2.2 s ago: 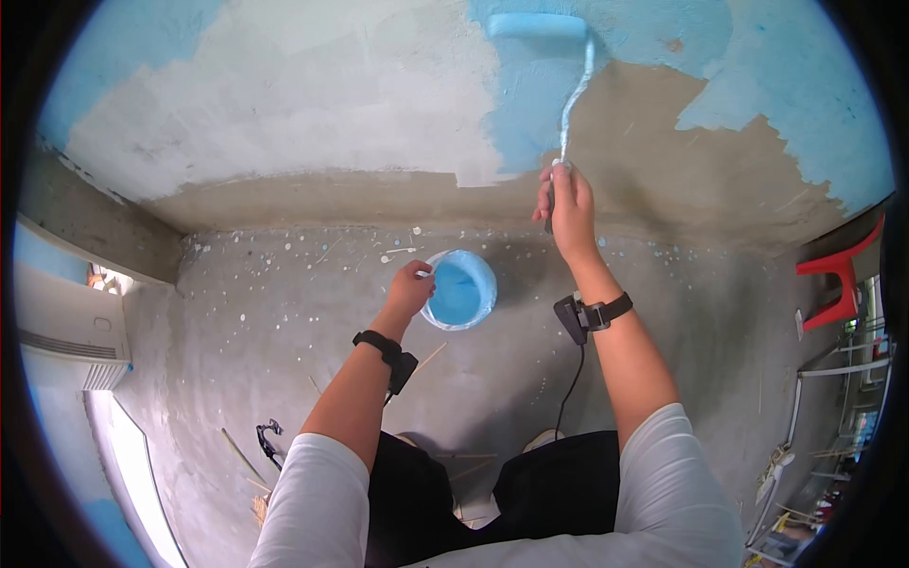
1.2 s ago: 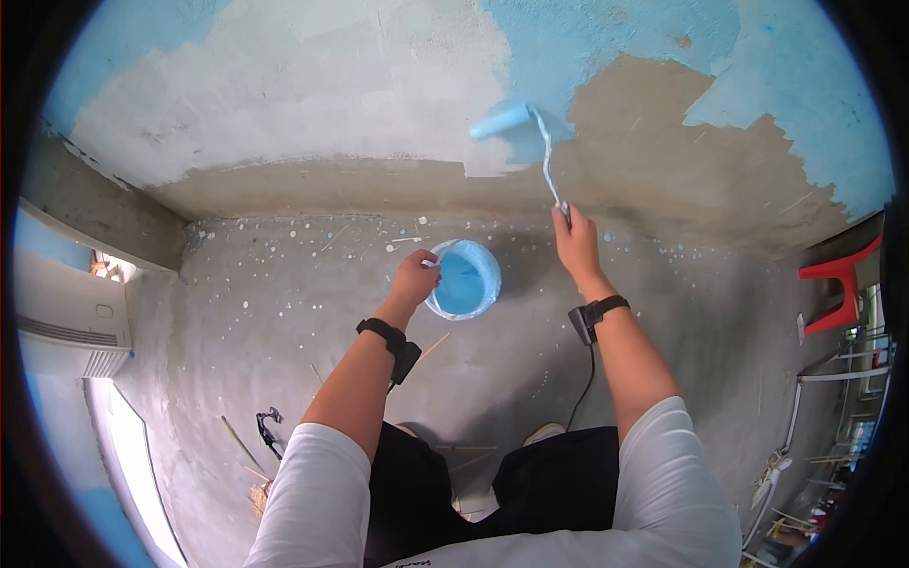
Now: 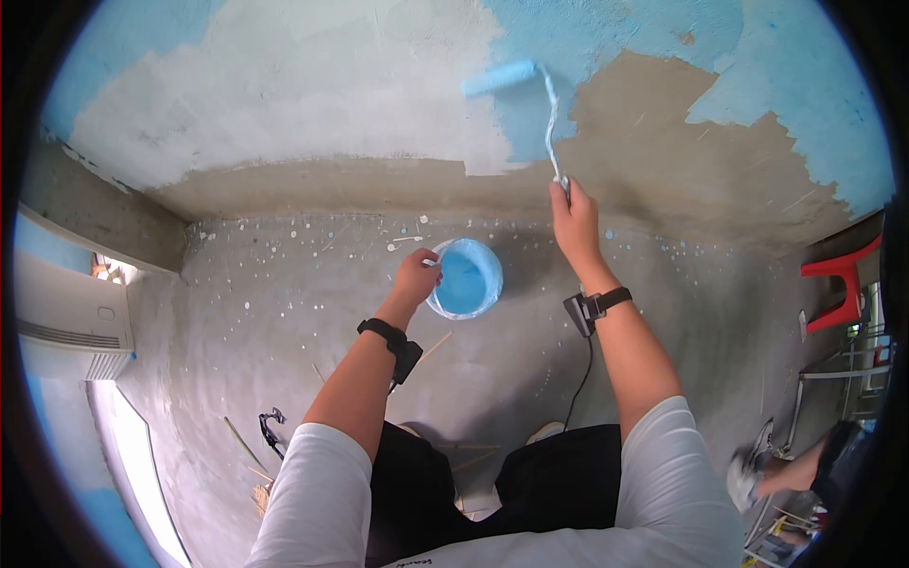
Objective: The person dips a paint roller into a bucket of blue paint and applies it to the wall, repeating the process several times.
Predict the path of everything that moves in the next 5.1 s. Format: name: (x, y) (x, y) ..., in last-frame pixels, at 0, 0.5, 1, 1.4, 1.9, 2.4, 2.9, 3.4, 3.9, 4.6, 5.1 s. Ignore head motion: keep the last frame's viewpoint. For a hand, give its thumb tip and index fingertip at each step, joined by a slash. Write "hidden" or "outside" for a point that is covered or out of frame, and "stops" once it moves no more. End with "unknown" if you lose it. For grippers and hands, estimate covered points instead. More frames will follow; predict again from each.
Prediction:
blue paint roller: (552, 119) (563, 180) (543, 136) (640, 78) (556, 156) (581, 92) (576, 158) (532, 54) (593, 1) (559, 90) (552, 56)
right hand: (550, 187)/(557, 197) (571, 228)/(579, 235) (556, 198)/(567, 208) (608, 145)/(591, 162) (550, 213)/(552, 222) (565, 168)/(562, 184) (568, 213)/(572, 219) (547, 169)/(555, 148) (579, 119)/(570, 95) (549, 187)/(552, 158) (552, 160)/(556, 139)

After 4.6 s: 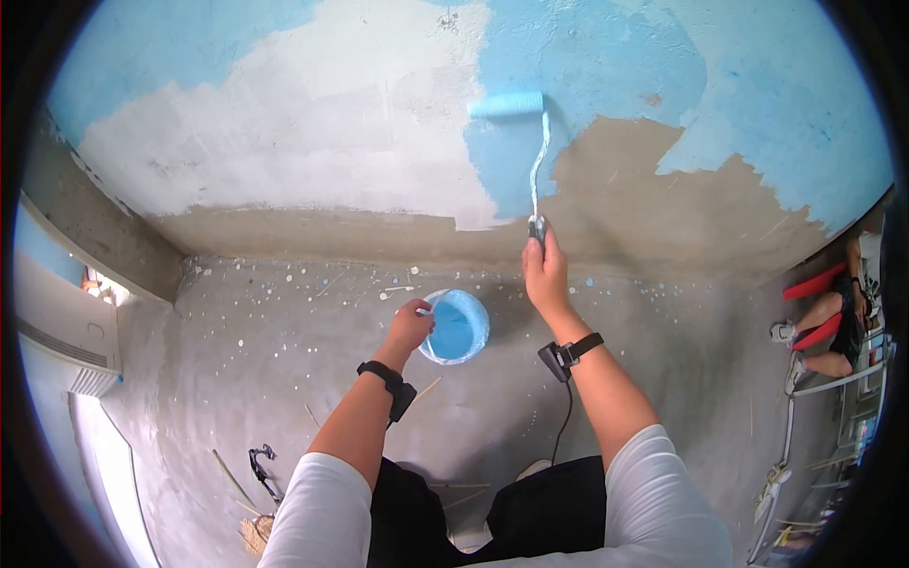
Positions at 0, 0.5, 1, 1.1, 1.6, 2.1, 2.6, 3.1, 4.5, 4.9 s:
blue paint roller: (541, 153) (536, 125) (539, 130) (546, 113) (575, 86) (544, 176) (591, 100) (541, 199) (515, 170) (549, 235)
right hand: (531, 242)/(535, 216) (534, 218)/(538, 199) (547, 224)/(549, 208) (550, 217)/(549, 196) (563, 193)/(558, 172) (524, 243)/(518, 253) (559, 194)/(547, 211) (519, 259)/(516, 273) (527, 241)/(534, 248) (554, 283)/(562, 288)

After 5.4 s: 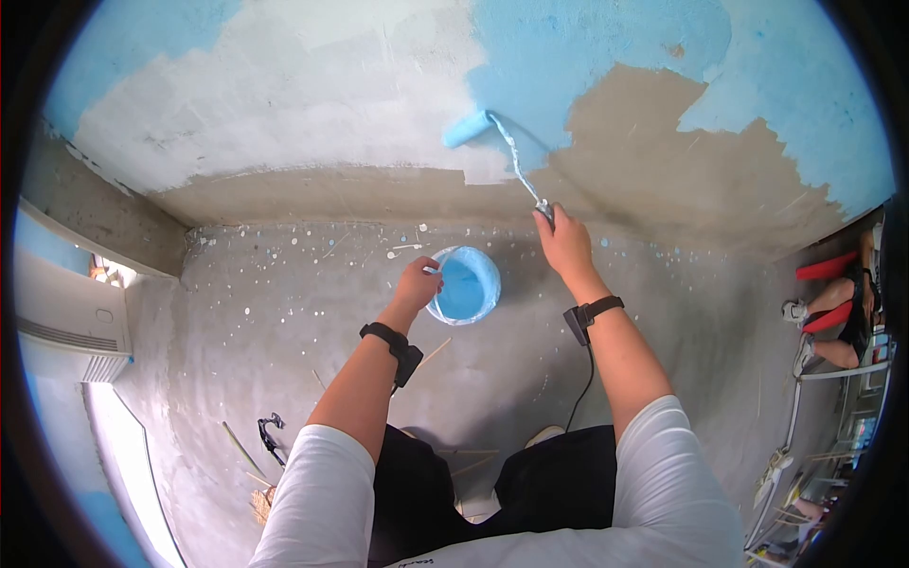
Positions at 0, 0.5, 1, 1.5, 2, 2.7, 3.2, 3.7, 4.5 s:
blue paint roller: (514, 155) (546, 192) (530, 187) (506, 185) (558, 205) (544, 204) (521, 199) (554, 246) (693, 382)
bucket of blue paint: (462, 285) (462, 286) (462, 286) (461, 286) (461, 285) (459, 286) (461, 285) (462, 287) (381, 315)
left hand: (439, 276)/(438, 269) (440, 276)/(439, 269) (439, 277)/(438, 270) (441, 276)/(440, 269) (440, 276)/(440, 268) (441, 277)/(440, 269) (441, 277)/(441, 269) (462, 272)/(459, 280) (353, 303)/(353, 315)
right hand: (538, 216)/(552, 222) (566, 238)/(579, 244) (557, 234)/(570, 240) (541, 227)/(559, 234) (582, 246)/(596, 252) (566, 239)/(583, 248) (551, 235)/(566, 237) (592, 271)/(604, 271) (701, 427)/(702, 433)

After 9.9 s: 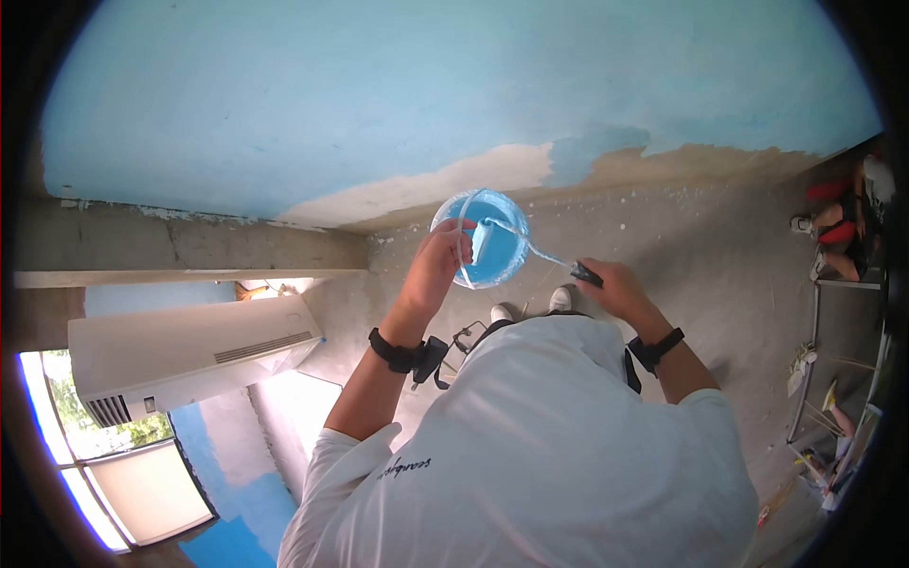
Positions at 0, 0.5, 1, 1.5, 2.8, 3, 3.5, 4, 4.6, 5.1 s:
blue paint roller: (528, 246) (541, 241) (573, 189) (557, 160) (548, 179) (549, 179) (558, 163) (549, 177) (530, 164) (532, 173)
bucket of blue paint: (480, 239) (488, 225) (500, 209) (466, 242) (450, 281) (454, 280) (462, 278) (459, 280) (457, 283) (448, 290)
left hand: (459, 239)/(472, 227) (471, 227)/(485, 221) (492, 217)/(498, 213) (463, 250)/(468, 248) (446, 291)/(451, 288) (454, 293)/(458, 289) (463, 291)/(467, 287) (461, 293)/(466, 290) (458, 296)/(463, 292) (453, 301)/(457, 297)
right hand: (581, 282)/(583, 268) (587, 284)/(587, 271) (594, 231)/(591, 236) (576, 183)/(570, 188) (558, 189)/(556, 193) (559, 187)/(556, 192) (577, 184)/(570, 188) (560, 186)/(558, 191) (548, 187)/(541, 191) (545, 185)/(541, 191)

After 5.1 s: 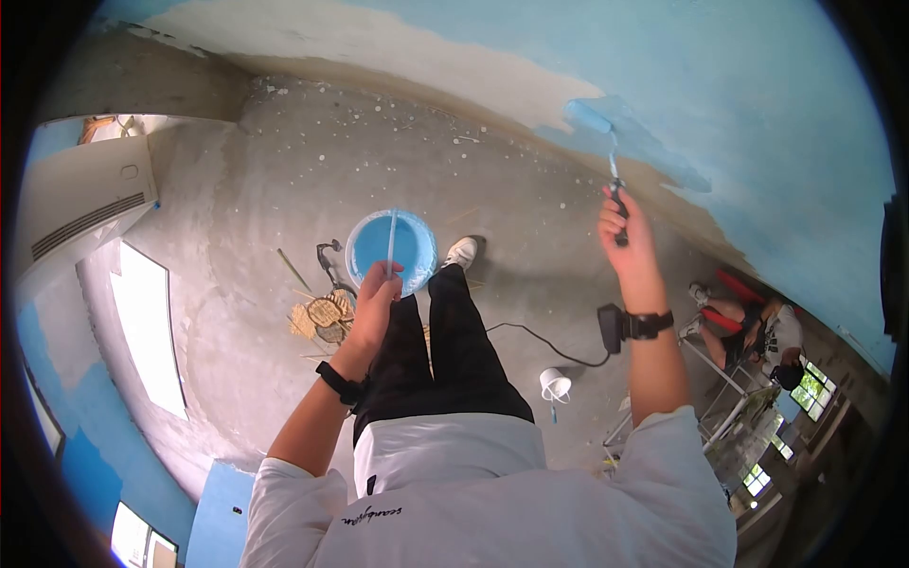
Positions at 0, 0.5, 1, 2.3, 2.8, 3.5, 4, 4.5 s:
blue paint roller: (612, 159) (603, 155) (622, 152) (559, 126) (557, 120) (564, 120) (574, 112) (528, 109)
bucket of blue paint: (391, 254) (381, 247) (377, 250) (360, 246) (354, 244) (352, 246) (350, 247) (334, 254)
left hand: (396, 280)/(402, 271) (386, 277)/(391, 268) (380, 277)/(387, 268) (367, 273)/(372, 264) (363, 274)/(367, 265) (361, 275)/(365, 266) (363, 275)/(367, 266) (349, 280)/(353, 270)
right hand: (621, 190)/(608, 190) (611, 187)/(598, 190) (634, 196)/(616, 194) (572, 158)/(558, 162) (568, 143)/(555, 149) (572, 154)/(557, 156) (586, 159)/(571, 163) (540, 129)/(528, 135)

